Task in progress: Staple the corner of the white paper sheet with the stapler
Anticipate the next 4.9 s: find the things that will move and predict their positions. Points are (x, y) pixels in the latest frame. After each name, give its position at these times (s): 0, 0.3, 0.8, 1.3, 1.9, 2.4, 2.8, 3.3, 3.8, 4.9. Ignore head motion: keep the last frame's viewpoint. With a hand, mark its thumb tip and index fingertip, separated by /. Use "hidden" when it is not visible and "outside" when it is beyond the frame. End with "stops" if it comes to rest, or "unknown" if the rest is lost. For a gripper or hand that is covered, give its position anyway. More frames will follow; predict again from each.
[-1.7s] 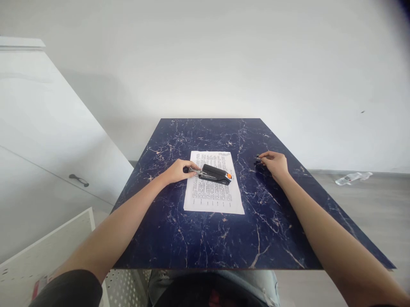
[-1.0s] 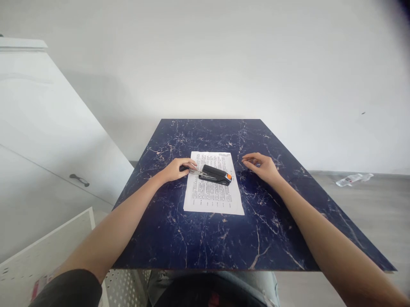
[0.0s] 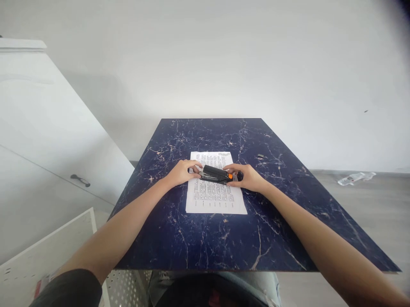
black stapler with orange button: (216, 175) (217, 175) (217, 174) (218, 175) (217, 175) (234, 180) (264, 185) (274, 187) stops
white printed paper sheets: (215, 182) (215, 182) (215, 182) (217, 183) (216, 184) (231, 187) (262, 194) (269, 194) stops
left hand: (201, 177)/(202, 169) (203, 177)/(204, 171) (206, 178)/(203, 169) (208, 180)/(204, 171) (188, 159)/(191, 158) (186, 160)/(187, 156) stops
right hand: (229, 184)/(224, 171) (228, 184)/(224, 172) (228, 184)/(224, 171) (227, 185)/(223, 171) (228, 184)/(222, 172) (242, 190)/(242, 183) (282, 198)/(271, 188) (288, 193)/(289, 186) (280, 159)/(288, 165) (279, 159)/(287, 165)

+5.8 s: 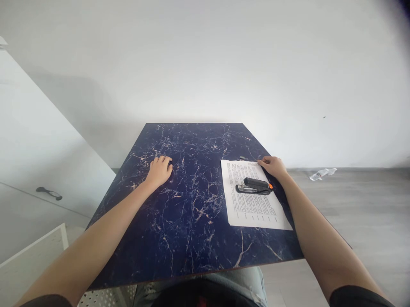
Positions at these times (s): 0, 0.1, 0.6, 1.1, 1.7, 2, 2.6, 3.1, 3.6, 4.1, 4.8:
black stapler with orange button: (254, 186) (254, 186) (254, 186) (254, 186) (245, 185) (219, 186) (193, 185) (166, 194) (160, 194) stops
white printed paper sheets: (252, 194) (252, 194) (252, 194) (252, 194) (244, 192) (217, 193) (186, 197) (158, 204) stops
small strip of metal staples: (242, 158) (242, 158) (242, 158) (242, 158) (242, 158) (242, 158) (241, 158) (240, 158) (212, 157) (160, 156) (160, 158)
left hand: (171, 165)/(171, 161) (171, 165)/(171, 160) (171, 165)/(171, 161) (171, 165)/(172, 161) (171, 165)/(172, 161) (173, 161)/(174, 158) (188, 188)/(198, 185) (161, 200)/(160, 198) (142, 148)/(132, 158) (118, 160)/(110, 169) (141, 163)/(128, 172)
right hand: (258, 161)/(264, 166) (258, 161)/(264, 166) (258, 161)/(265, 166) (261, 177)/(257, 178) (256, 188)/(247, 187) (228, 188)/(219, 185) (241, 159)/(240, 157) (241, 159)/(240, 155) (213, 159)/(214, 153) (162, 157)/(160, 151) (216, 171)/(223, 175)

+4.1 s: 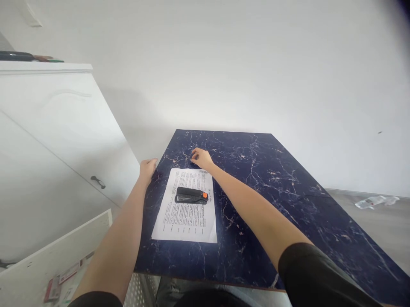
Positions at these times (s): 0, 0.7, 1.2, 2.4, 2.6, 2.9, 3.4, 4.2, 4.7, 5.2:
black stapler with orange button: (192, 196) (192, 196) (192, 196) (192, 196) (192, 196) (190, 196) (194, 194) (241, 188) (280, 180) (270, 186)
white printed paper sheets: (187, 204) (187, 204) (187, 204) (187, 204) (187, 204) (187, 204) (189, 204) (240, 196) (240, 200) (233, 208)
left hand: (158, 159)/(151, 166) (176, 164)/(165, 171) (176, 163)/(164, 171) (177, 164)/(165, 170) (178, 165)/(167, 171) (178, 165)/(168, 173) (177, 164)/(166, 171) (206, 165)/(199, 174) (225, 189)/(224, 186) (218, 182)/(220, 176)
right hand: (192, 161)/(191, 155) (246, 180)/(253, 185) (247, 182)/(257, 186) (246, 182)/(256, 186) (241, 180)/(247, 186) (205, 198)/(205, 187) (201, 204)/(197, 196) (241, 189)/(238, 176) (279, 179)/(275, 170) (269, 187)/(262, 178)

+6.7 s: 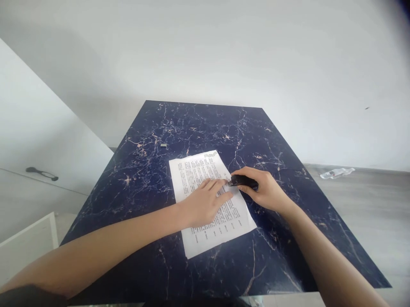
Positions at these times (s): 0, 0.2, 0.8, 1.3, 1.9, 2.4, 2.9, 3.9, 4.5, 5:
black stapler with orange button: (243, 182) (244, 182) (241, 180) (240, 180) (239, 180) (239, 181) (239, 181) (264, 173) stops
white printed paper sheets: (208, 201) (207, 198) (202, 199) (200, 198) (198, 198) (199, 200) (198, 201) (190, 214) (196, 215) (183, 162)
left hand: (214, 201)/(234, 194) (213, 202)/(235, 193) (207, 203)/(231, 191) (208, 202)/(231, 189) (207, 205)/(231, 192) (210, 209)/(230, 196) (212, 211)/(229, 195) (233, 276)/(239, 224) (216, 252)/(232, 232) (186, 156)/(184, 148)
right hand: (241, 184)/(232, 176) (240, 183)/(232, 176) (242, 175)/(233, 173) (245, 171)/(237, 179) (244, 169)/(238, 178) (245, 169)/(241, 181) (247, 169)/(245, 183) (273, 158)/(280, 172) stops

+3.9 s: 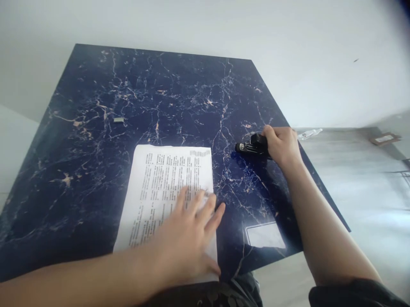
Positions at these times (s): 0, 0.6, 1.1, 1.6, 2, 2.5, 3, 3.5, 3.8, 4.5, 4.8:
black stapler with orange button: (254, 146) (255, 146) (256, 146) (236, 161) (233, 166) (231, 167) (230, 166) (226, 166) stops
white printed paper sheets: (170, 209) (173, 219) (128, 150) (169, 182) (177, 186) (179, 191) (181, 194) (176, 199) (177, 199) stops
left hand: (224, 268)/(228, 210) (203, 262)/(221, 229) (130, 141)/(129, 125) (199, 197)/(215, 173) (222, 217)/(221, 188) (235, 227)/(225, 188) (212, 195)/(218, 177) (209, 199)/(218, 177) (210, 199)/(219, 177) stops
right hand: (266, 126)/(273, 143) (266, 130)/(275, 143) (266, 130)/(277, 143) (242, 139)/(253, 157) (233, 145)/(241, 165) (233, 146)/(240, 165) (233, 145)/(235, 162) (231, 146)/(231, 165) (231, 147)/(231, 164) (228, 148)/(229, 166) (227, 149)/(228, 166)

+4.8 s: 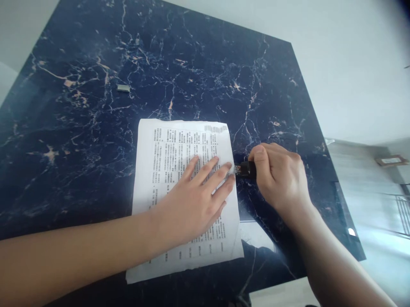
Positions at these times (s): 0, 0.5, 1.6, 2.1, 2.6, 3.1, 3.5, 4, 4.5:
black stapler with orange button: (249, 169) (247, 170) (243, 171) (237, 170) (257, 164) (257, 165) (258, 164) (261, 157) (267, 156)
white printed paper sheets: (186, 194) (185, 194) (185, 193) (185, 195) (185, 196) (187, 198) (188, 198) (189, 181) (192, 182)
left hand: (223, 202)/(241, 180) (222, 202)/(239, 179) (221, 203)/(237, 180) (221, 202)/(233, 179) (224, 203)/(233, 180) (227, 200)/(236, 173) (226, 200)/(233, 176) (224, 186)/(229, 165) (225, 187)/(227, 169)
right hand: (260, 147)/(252, 168) (256, 149)/(250, 169) (249, 151)/(251, 172) (244, 154)/(247, 170) (275, 142)/(265, 161) (271, 143)/(272, 165) (271, 142)/(273, 165) (281, 133)/(272, 157) (272, 166)/(280, 163)

